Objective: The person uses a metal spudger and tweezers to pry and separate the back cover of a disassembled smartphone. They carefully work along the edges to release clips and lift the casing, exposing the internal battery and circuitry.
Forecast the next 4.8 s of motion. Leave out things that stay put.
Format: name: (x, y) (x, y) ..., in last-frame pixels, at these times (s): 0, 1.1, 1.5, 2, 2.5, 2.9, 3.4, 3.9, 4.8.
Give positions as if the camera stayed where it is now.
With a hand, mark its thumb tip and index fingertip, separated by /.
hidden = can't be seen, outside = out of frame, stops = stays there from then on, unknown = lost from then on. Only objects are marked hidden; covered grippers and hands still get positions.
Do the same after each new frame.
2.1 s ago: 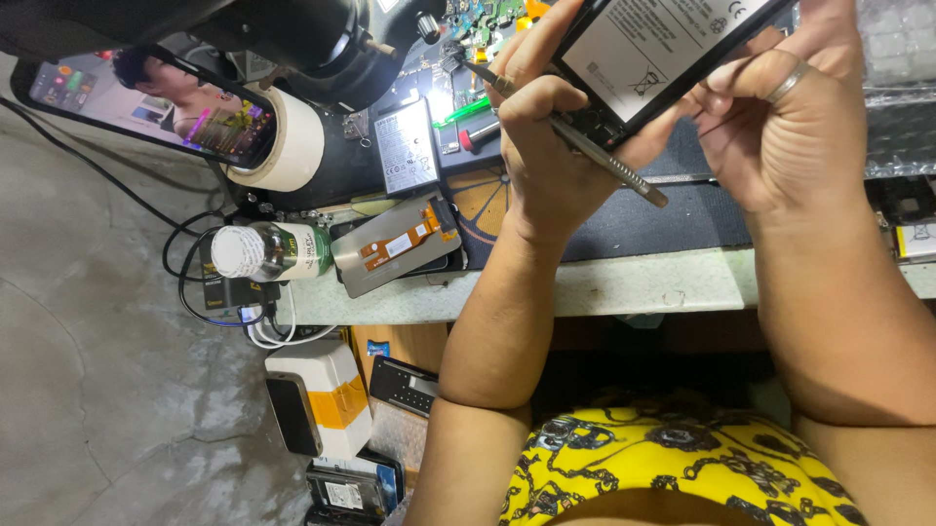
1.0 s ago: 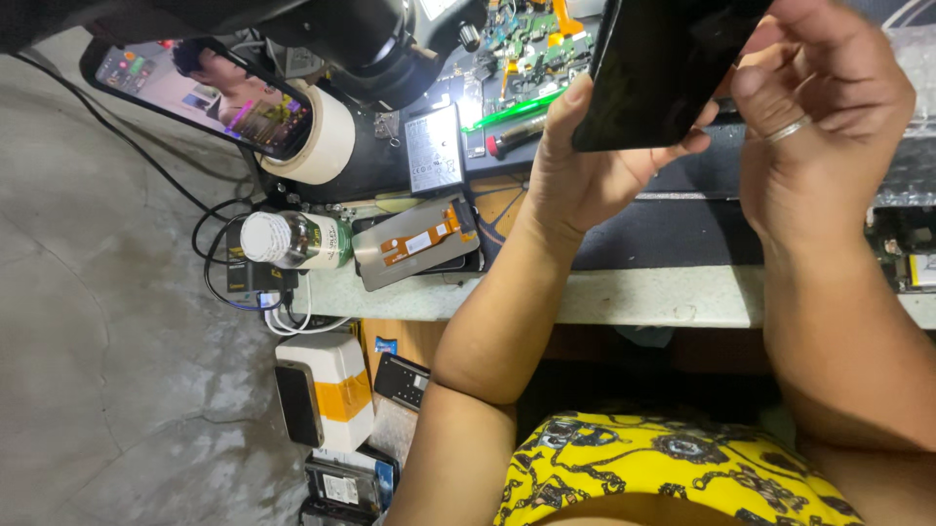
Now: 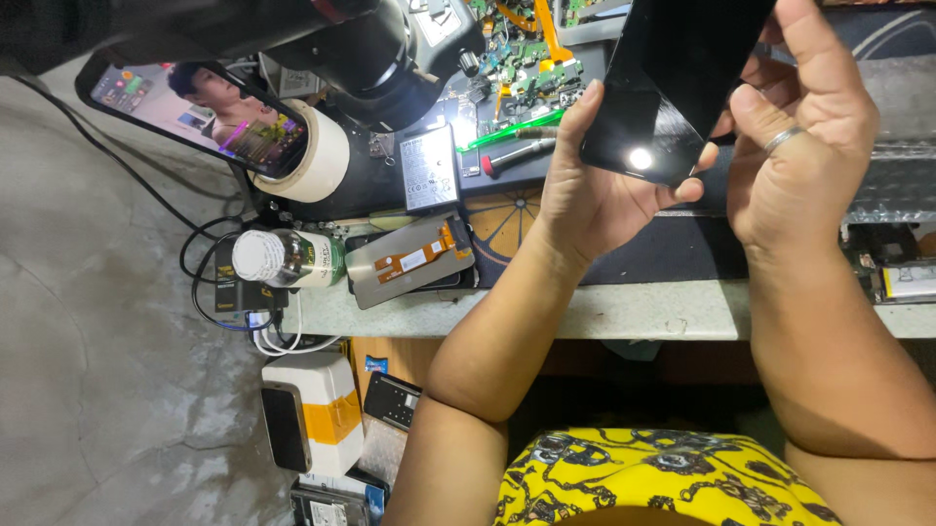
opened black smartphone: (687, 66) (722, 95) (674, 187) (598, 251) (613, 238) (609, 242) (609, 242) (609, 242) (617, 243)
craft knife with ridged metal handle: hidden (625, 166) (556, 245) (538, 266) (477, 300) (438, 281) (465, 246) (489, 246) (503, 244)
left hand: (588, 82)/(677, 91) (692, 176)/(629, 115) (602, 259)/(561, 186) (546, 275)/(545, 242) (507, 286)/(526, 254) (466, 287)/(490, 287) (466, 264)/(472, 264) (481, 274)/(482, 255) (517, 274)/(513, 256)
right hand: (737, 107)/(777, 17) (735, 115)/(778, 47) (739, 210)/(746, 185) (713, 236)/(703, 209) (632, 277)/(637, 232) (648, 264)/(644, 248) (670, 254)/(655, 251) (672, 259)/(659, 251) (665, 265)/(659, 249)

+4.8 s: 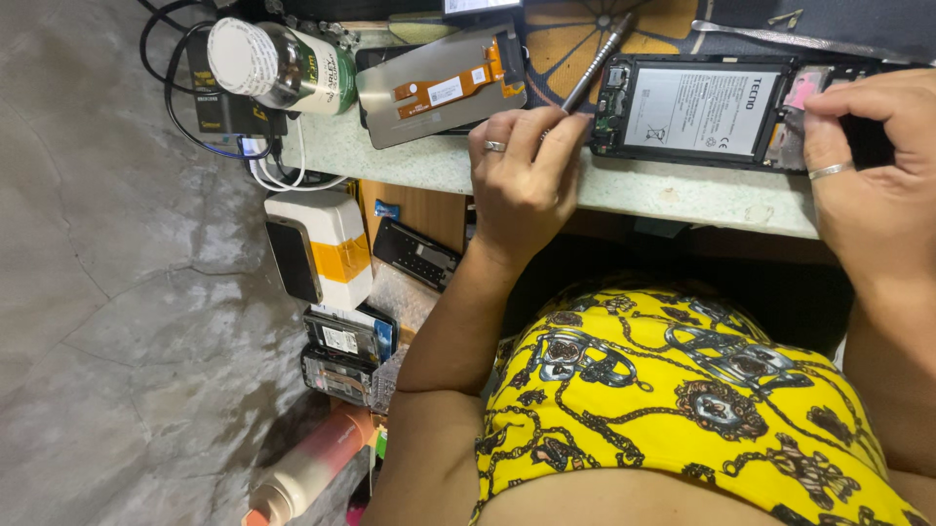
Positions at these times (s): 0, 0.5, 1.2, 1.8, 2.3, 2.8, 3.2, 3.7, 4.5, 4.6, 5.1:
opened black smartphone: (736, 113) (750, 118) (730, 127) (723, 128) (742, 123) (756, 120) stops
craft knife with ridged metal handle: (573, 99) (553, 96) (553, 108) (569, 90) stops
thin flat metal spudger: (807, 42) (807, 42) (807, 42) (807, 42) (807, 42) (807, 42) (901, 73) (855, 73) (843, 78) (827, 92) (679, 134)
left hand: (577, 144)/(579, 116) (543, 136)/(548, 109) (557, 151)/(568, 128) (512, 70)/(521, 37) (689, 100)/(701, 74) (780, 79)/(787, 56) (838, 70)/(821, 58) (795, 74)/(810, 51) (615, 43)/(628, 35) (622, 45)/(645, 27) (610, 133)/(617, 111)
right hand: (796, 155)/(803, 131) (782, 160)/(803, 130) (709, 184)/(727, 124) (701, 177)/(729, 132) (705, 171)/(719, 124) (709, 175)/(733, 148) (705, 170)/(738, 148) (870, 125)/outside outside outside (794, 208)/(785, 135)

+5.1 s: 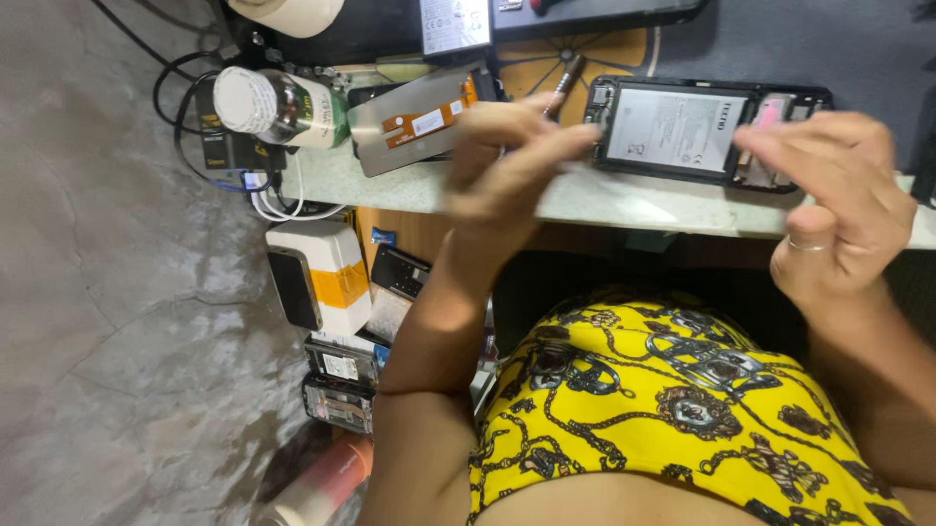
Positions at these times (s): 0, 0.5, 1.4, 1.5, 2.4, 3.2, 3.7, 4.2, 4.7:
thin flat metal spudger: (658, 150) (523, 185) (582, 97) (599, 120) (536, 183) (589, 245) (532, 202) (533, 159) (484, 171)
left hand: (587, 153)/(590, 134) (574, 190)/(558, 181) (629, 148)/(601, 129) (623, 157)/(612, 139) (605, 186)/(589, 174) (615, 219)/(590, 235) (585, 204)/(567, 196) (596, 174)/(565, 155) (538, 182)/(532, 175)
right hand: (756, 214)/(744, 150) (677, 193)/(710, 130) (678, 193)/(709, 130) (681, 192)/(710, 129) (688, 193)/(711, 125) (687, 199)/(708, 130) (688, 195)/(717, 137) stops

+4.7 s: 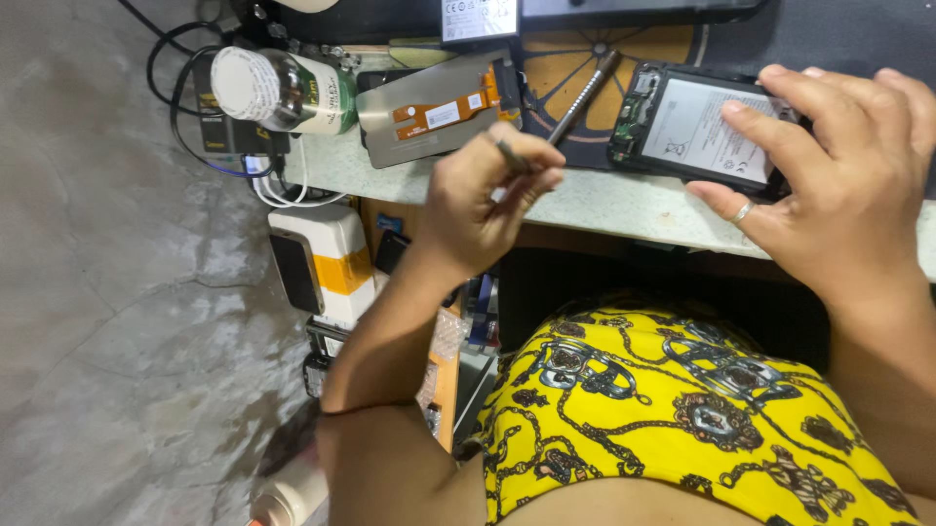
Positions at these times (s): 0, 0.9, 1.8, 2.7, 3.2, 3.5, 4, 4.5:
opened black smartphone: (743, 134) (728, 150) (741, 149) (741, 149) (750, 126) (740, 124) stops
thin flat metal spudger: (518, 161) (552, 155) hidden (570, 108) (633, 200) (643, 184) (536, 176) (552, 133)
left hand: (559, 170)/(554, 162) (581, 151)/(542, 133) (647, 109)/(671, 94) (623, 106)/(596, 85) (668, 206)/(645, 189) (683, 186)/(661, 172) (580, 151)/(577, 135) (549, 143)/(548, 114)
right hand: (712, 194)/(753, 136) (711, 202)/(739, 148) (699, 212)/(733, 154) (695, 206)/(832, 77) (799, 172)/(786, 137) (805, 154)/(789, 150) (795, 140)/(786, 155) (798, 142)/(788, 151)

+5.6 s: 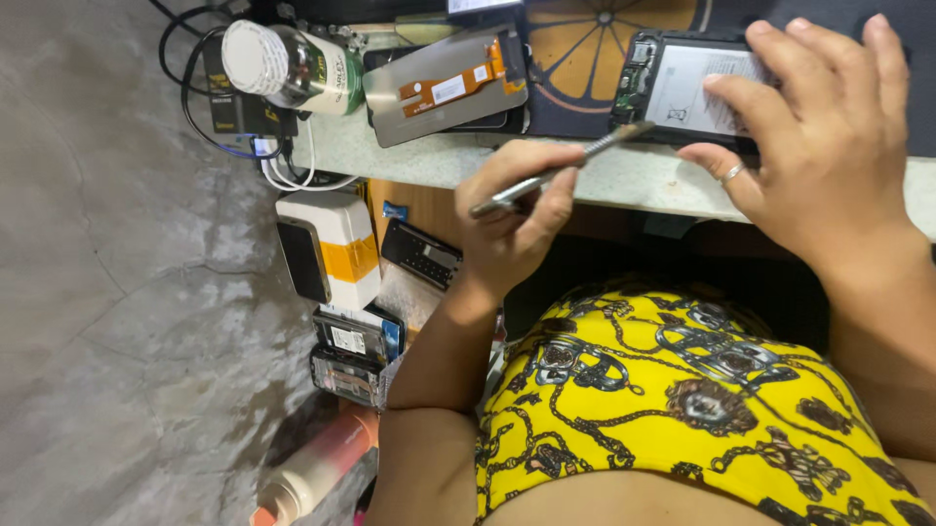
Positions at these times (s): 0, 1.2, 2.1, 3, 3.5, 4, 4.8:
opened black smartphone: (743, 95) (758, 98) (758, 98) (758, 98) (758, 98) (758, 98) (772, 96)
craft knife with ridged metal handle: (563, 167) (583, 180) (588, 129) (610, 207) (592, 195) (612, 209) (619, 207)
thin flat metal spudger: hidden (567, 210) (580, 139) (571, 252) (571, 233) (571, 241) (570, 248)
left hand: (570, 175)/(570, 153) (598, 195)/(610, 169) (608, 146)/(639, 126) (597, 230)/(626, 210) (592, 214)/(616, 191) (598, 229)/(625, 208) (596, 229)/(629, 204)
right hand: (710, 167)/(739, 108) (713, 168)/(743, 108) (703, 166)/(737, 106) (724, 167)/(753, 110) (728, 171)/(754, 115) (727, 168)/(751, 117) (668, 207)/(647, 171)

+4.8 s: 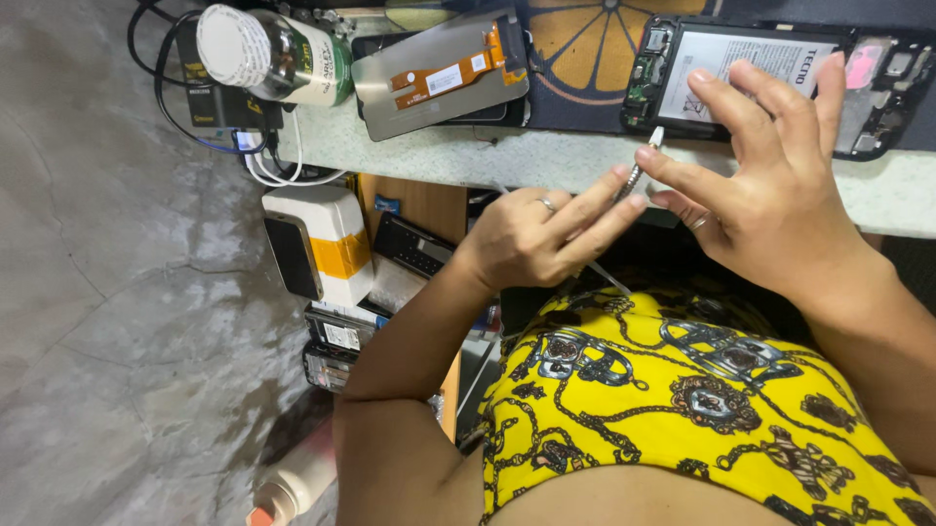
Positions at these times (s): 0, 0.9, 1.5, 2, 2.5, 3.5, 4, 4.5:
craft knife with ridged metal handle: (617, 202) (612, 214) (613, 212) (616, 214) (613, 213) (613, 218) stops
thin flat metal spudger: (567, 244) (542, 167) (569, 183) (580, 185) (606, 214) (598, 176) (580, 149) (576, 159)
left hand: (594, 225)/(628, 198) (549, 165)/(563, 162) (579, 182)/(590, 167) (595, 181)/(610, 161) (615, 212)/(631, 186) (577, 195)/(591, 179) (534, 180)/(570, 156) (569, 176)/(576, 161)

